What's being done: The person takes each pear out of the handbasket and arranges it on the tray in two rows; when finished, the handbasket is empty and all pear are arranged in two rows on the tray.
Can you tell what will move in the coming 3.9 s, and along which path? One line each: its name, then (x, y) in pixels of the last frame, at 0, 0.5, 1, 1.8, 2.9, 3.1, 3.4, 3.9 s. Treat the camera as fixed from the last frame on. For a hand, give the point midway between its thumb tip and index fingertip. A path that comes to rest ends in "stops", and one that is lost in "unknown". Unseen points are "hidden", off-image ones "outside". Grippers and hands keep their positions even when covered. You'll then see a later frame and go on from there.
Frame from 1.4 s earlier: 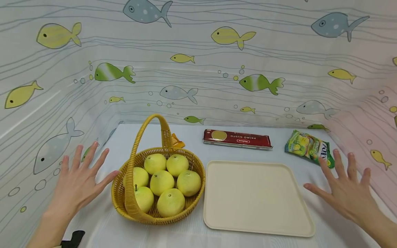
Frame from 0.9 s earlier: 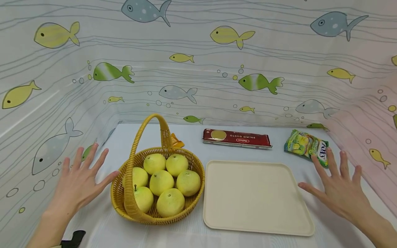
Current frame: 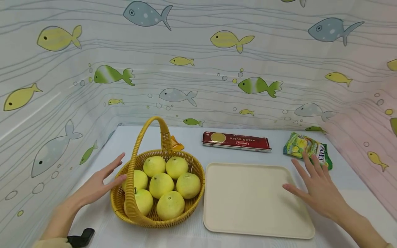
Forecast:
left hand: (120, 166) (124, 171) (122, 173) stops
right hand: (288, 173) (271, 172) (255, 170) (214, 167) (184, 174) (183, 177) (181, 182) (180, 185)

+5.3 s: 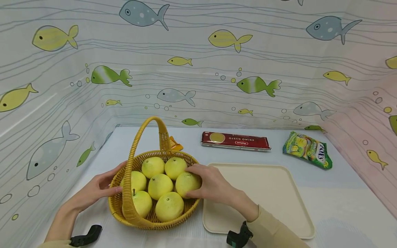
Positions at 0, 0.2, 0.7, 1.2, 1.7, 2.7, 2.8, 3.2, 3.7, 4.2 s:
round yellow pear: (187, 185) (187, 184) (187, 183) (187, 182) (188, 180) (201, 172) (203, 170) (209, 166) (214, 163) (216, 164)
right hand: (181, 184) (181, 183) (181, 182) (181, 181) (182, 179) (197, 171) (198, 170) (204, 165) (208, 161) (210, 163)

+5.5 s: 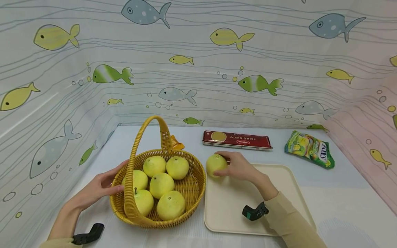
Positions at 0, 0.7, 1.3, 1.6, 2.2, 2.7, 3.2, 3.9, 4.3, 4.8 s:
right hand: (210, 165) (210, 164) (210, 164) (211, 162) (213, 153) (207, 153) (199, 160) (184, 166) (174, 176) (165, 190)

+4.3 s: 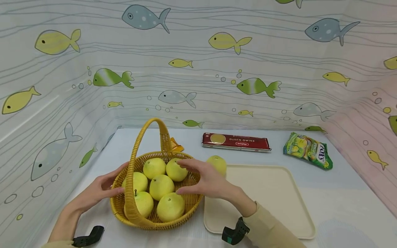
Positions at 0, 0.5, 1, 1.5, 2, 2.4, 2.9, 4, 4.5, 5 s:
right hand: (173, 178) (165, 192) (165, 200) (164, 207) (164, 208) (164, 207) (165, 205) (167, 200) stops

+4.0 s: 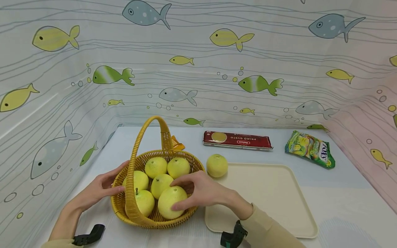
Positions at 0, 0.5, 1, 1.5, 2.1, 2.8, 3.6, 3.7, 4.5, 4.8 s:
round yellow pear: (172, 203) (173, 202) (175, 201) (185, 193) (192, 188) (201, 180) (213, 172) (215, 170) (235, 166) (241, 165)
right hand: (168, 199) (168, 200) (169, 199) (178, 190) (184, 186) (193, 178) (206, 169) (208, 167) (230, 162) (237, 160)

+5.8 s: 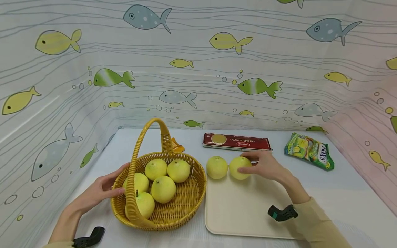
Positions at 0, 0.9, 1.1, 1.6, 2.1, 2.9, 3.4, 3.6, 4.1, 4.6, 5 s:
right hand: (236, 164) (236, 167) (236, 168) (236, 167) (237, 166) (237, 166) (238, 160) (237, 157) (228, 159) (207, 161) (185, 159)

